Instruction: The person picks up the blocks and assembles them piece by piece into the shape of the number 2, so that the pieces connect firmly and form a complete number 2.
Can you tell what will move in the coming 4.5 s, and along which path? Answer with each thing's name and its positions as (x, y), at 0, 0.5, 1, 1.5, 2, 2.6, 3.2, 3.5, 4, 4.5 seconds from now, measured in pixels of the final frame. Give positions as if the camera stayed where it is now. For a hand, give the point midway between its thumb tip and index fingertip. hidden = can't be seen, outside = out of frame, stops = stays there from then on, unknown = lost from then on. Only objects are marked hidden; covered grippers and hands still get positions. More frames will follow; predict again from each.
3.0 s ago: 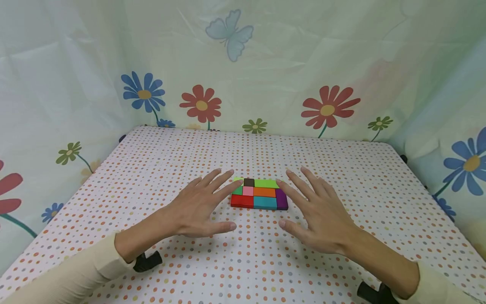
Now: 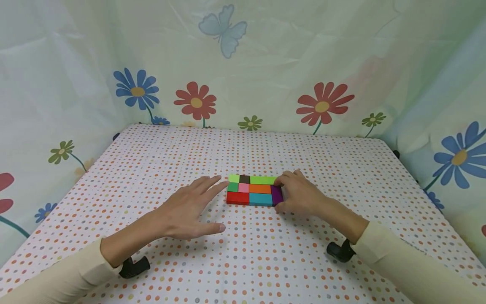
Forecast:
purple rectangular block: (277, 195) (277, 195) (277, 196) (279, 203) (280, 215) (274, 229) (266, 245) (262, 251) stops
right hand: (286, 197) (287, 197) (287, 196) (288, 204) (288, 215) (283, 231) (275, 247) (271, 252) stops

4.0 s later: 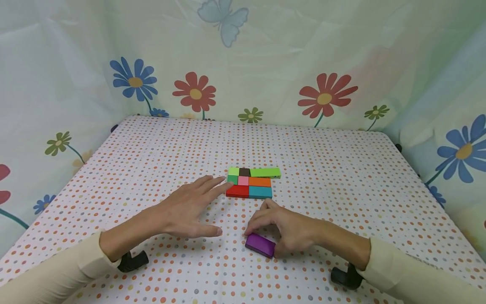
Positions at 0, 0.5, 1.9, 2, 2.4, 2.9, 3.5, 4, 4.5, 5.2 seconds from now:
right hand: (270, 246) (272, 245) (279, 206) (280, 202) (278, 189) (282, 173) stops

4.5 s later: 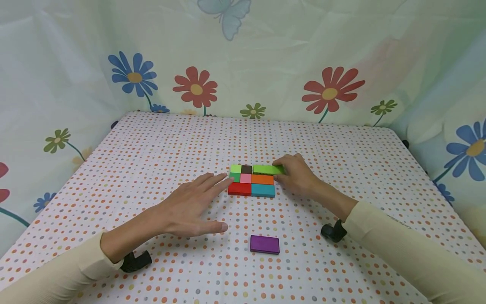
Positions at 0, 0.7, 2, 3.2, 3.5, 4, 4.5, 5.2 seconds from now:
long lime green block: (269, 170) (271, 168) (253, 189) (232, 227) (230, 234) (230, 238) (229, 241) (231, 242)
right hand: (284, 170) (287, 168) (269, 191) (248, 230) (246, 236) (246, 242) (247, 244) (247, 247)

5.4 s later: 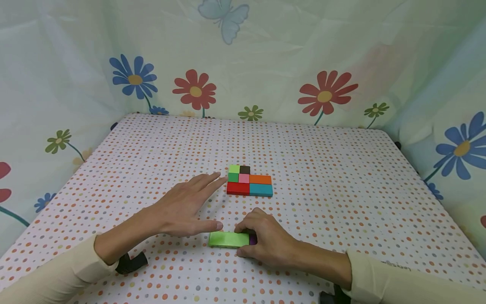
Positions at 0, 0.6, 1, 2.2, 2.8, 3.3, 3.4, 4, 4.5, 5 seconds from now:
right hand: (245, 244) (245, 245) (245, 243) (247, 231) (252, 221) (254, 217) (255, 215) (258, 209) (261, 203) (263, 198)

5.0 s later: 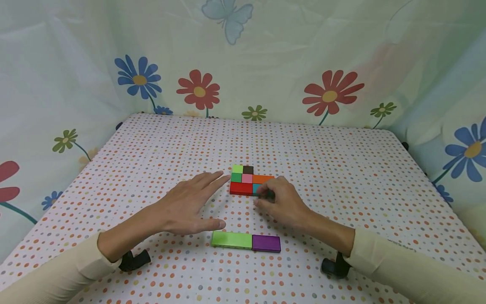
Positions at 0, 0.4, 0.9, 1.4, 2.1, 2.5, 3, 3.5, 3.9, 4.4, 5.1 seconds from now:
right hand: (266, 199) (270, 192) (273, 186) (274, 182) (273, 179) (273, 180) (274, 179) stops

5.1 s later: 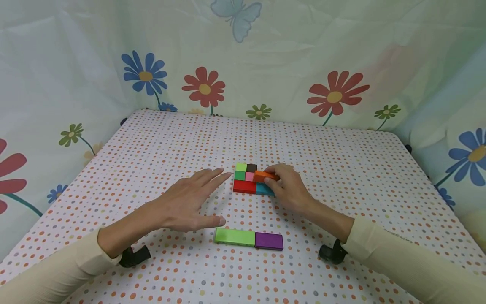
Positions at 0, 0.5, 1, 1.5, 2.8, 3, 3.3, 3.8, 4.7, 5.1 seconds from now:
orange rectangular block: (265, 177) (257, 184) (251, 192) (243, 205) (236, 211) (234, 213) stops
right hand: (274, 176) (268, 182) (261, 193) (254, 202) (246, 207) (245, 209) (244, 212) (243, 213) (250, 201) (259, 192)

